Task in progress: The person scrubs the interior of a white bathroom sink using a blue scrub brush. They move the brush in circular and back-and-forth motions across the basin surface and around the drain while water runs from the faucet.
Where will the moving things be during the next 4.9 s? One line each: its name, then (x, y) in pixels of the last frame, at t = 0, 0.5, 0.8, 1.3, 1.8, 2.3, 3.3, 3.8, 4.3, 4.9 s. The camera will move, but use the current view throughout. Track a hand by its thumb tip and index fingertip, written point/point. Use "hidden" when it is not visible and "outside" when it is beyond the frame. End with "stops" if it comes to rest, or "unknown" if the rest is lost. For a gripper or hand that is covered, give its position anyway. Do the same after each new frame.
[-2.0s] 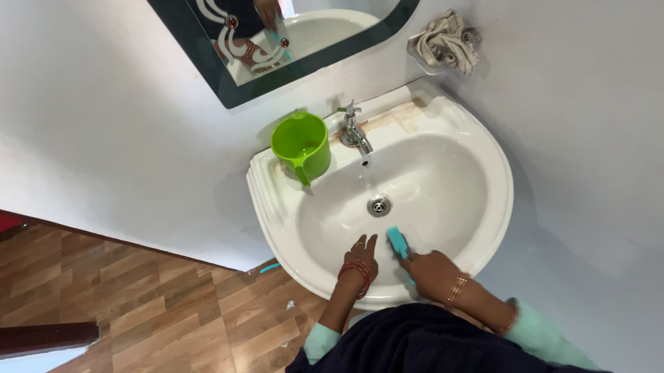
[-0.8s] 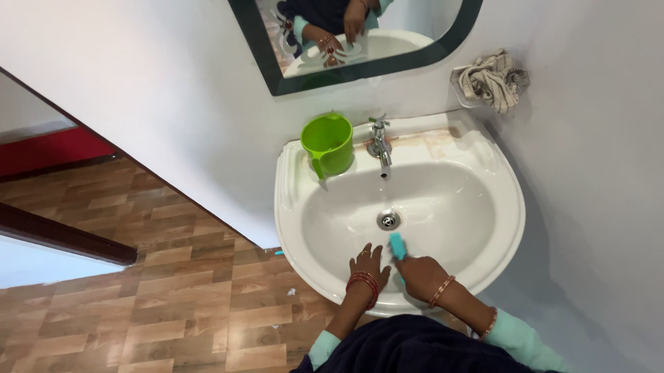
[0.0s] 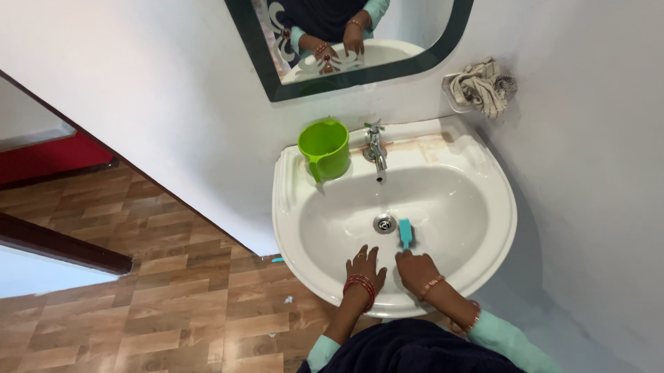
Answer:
turquoise scrub brush: (406, 238) (399, 248) (400, 232) (400, 244) (391, 255) (381, 249) (398, 233) (407, 243) (393, 255) (381, 242)
right hand: (407, 270)/(403, 260) (407, 275)/(403, 265) (402, 265)/(398, 253) (406, 273)/(401, 262) (409, 282)/(392, 265) (401, 275)/(389, 262) (404, 269)/(397, 254) (408, 276)/(403, 264) (409, 281)/(398, 270) (397, 274)/(388, 259)

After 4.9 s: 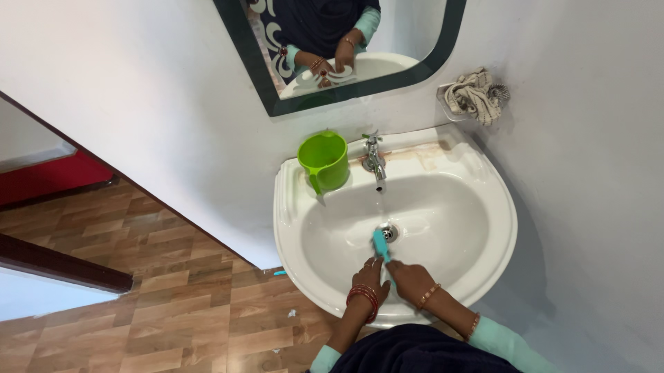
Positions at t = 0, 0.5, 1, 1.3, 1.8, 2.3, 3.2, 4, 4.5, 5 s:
turquoise scrub brush: (383, 249) (393, 242) (381, 265) (378, 266) (372, 262) (384, 267) (407, 253) (415, 255) (391, 247) (381, 250)
left hand: (388, 284)/(379, 257) (388, 285)/(380, 259) (385, 288)/(382, 269) (397, 282)/(385, 272) (379, 283)/(375, 274) (394, 288)/(386, 277) (416, 268)/(408, 260) (419, 272)/(411, 261) (396, 277)/(392, 258) (384, 285)/(375, 259)
right hand: (400, 280)/(391, 266) (402, 278)/(396, 261) (385, 292)/(382, 257) (405, 271)/(408, 246) (432, 272)/(432, 257) (428, 265)/(432, 255) (430, 258)/(430, 252) (433, 257)/(430, 250) (413, 285)/(402, 272) (392, 284)/(382, 265)

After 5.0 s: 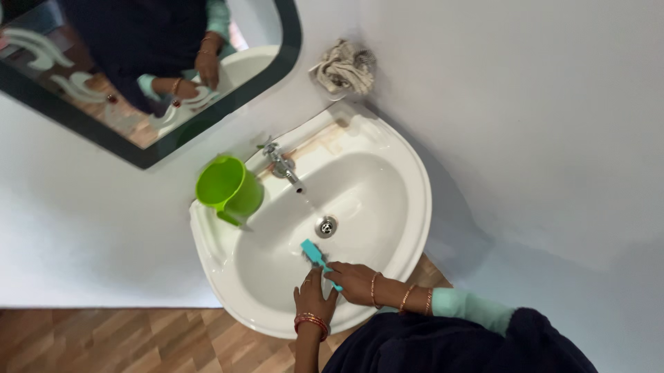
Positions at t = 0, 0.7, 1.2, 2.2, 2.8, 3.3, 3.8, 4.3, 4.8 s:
turquoise scrub brush: (317, 259) (316, 273) (302, 262) (356, 256) (330, 281) (314, 283) (313, 259) (360, 235) (349, 258)
left hand: (336, 289)/(319, 267) (324, 294)/(311, 269) (324, 295)/(304, 268) (309, 295)/(299, 275) (320, 295)/(307, 273) (321, 304)/(311, 274) (326, 306)/(315, 275) (325, 295)/(314, 272) (327, 294)/(317, 274)
right hand: (340, 286)/(324, 273) (336, 301)/(326, 291) (328, 290)/(318, 276) (356, 292)/(350, 283) (343, 304)/(339, 300) (331, 312)/(326, 293) (342, 289)/(334, 279) (363, 283)/(357, 269) (366, 287)/(358, 280)

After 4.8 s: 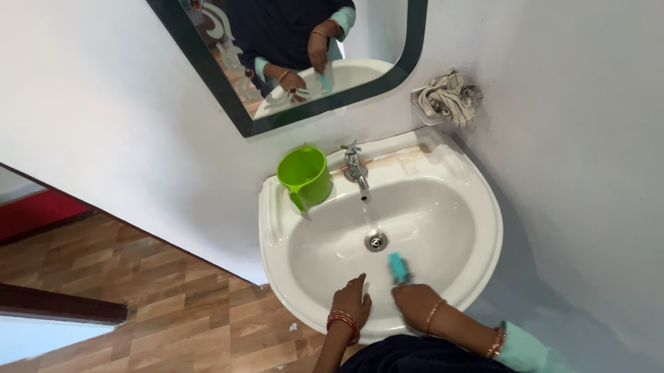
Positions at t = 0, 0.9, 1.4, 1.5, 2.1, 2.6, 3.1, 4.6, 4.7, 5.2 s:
turquoise scrub brush: (398, 271) (366, 269) (377, 251) (411, 250) (381, 277) (367, 264) (382, 250) (370, 269) (369, 255) (390, 250)
right hand: (406, 306)/(401, 296) (388, 298)/(379, 282) (397, 299)/(387, 273) (404, 297)/(398, 277) (402, 304)/(390, 288) (390, 291)/(382, 281) (389, 283)/(385, 274) (391, 296)/(383, 285) (388, 286)/(382, 276) (394, 286)/(390, 277)

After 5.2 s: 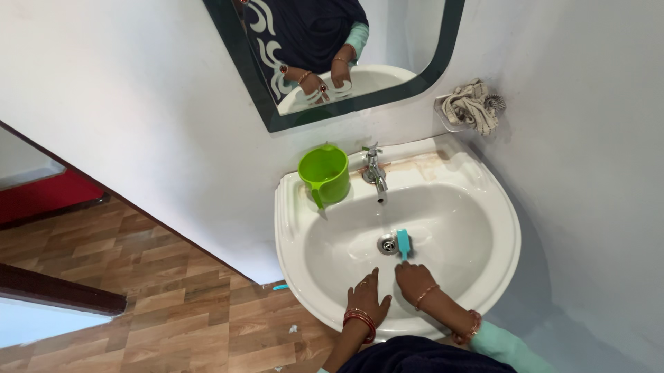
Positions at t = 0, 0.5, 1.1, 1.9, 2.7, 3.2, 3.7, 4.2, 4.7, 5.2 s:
turquoise scrub brush: (404, 249) (397, 262) (405, 256) (417, 268) (385, 258) (404, 248) (417, 245) (385, 240) (393, 247) (406, 250)
left hand: (389, 299)/(373, 267) (390, 297)/(374, 268) (394, 291)/(383, 262) (430, 284)/(416, 278) (400, 275)/(391, 265) (417, 270)/(411, 257) (422, 266)/(417, 254) (403, 260)/(396, 248) (401, 265)/(396, 255) (416, 275)/(411, 262)
right hand: (407, 286)/(403, 276) (407, 293)/(403, 281) (408, 287)/(397, 265) (445, 274)/(440, 252) (445, 266)/(441, 253) stops

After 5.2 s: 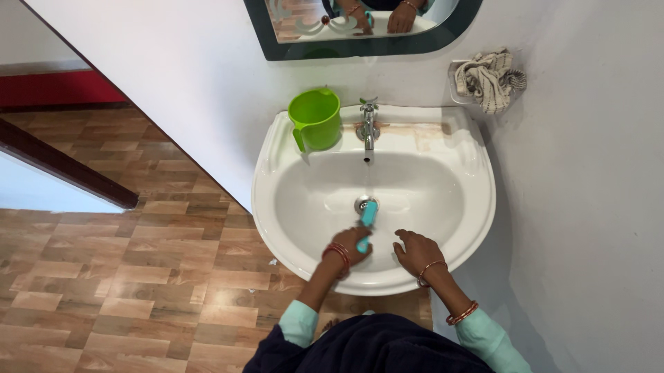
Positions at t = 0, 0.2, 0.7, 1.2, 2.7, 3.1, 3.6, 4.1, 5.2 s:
turquoise scrub brush: (367, 222) (357, 216) (352, 216) (370, 220) (361, 211) (348, 214) (341, 224) (335, 231) (371, 231)
left hand: (369, 247)/(370, 234) (364, 239)/(361, 225) (360, 239)/(356, 227) (370, 244)/(370, 229) (342, 238)/(348, 220) (333, 236)/(341, 221) (334, 243)/(340, 225) (338, 246)/(340, 217) (328, 237)/(328, 232)
right hand: (396, 245)/(398, 234) (396, 247)/(398, 236) (396, 247)/(398, 235) (394, 246)/(395, 232) (361, 241)/(355, 230) (353, 244)/(348, 230) (347, 252)/(345, 240) (340, 262)/(337, 246) (368, 266)/(366, 257)

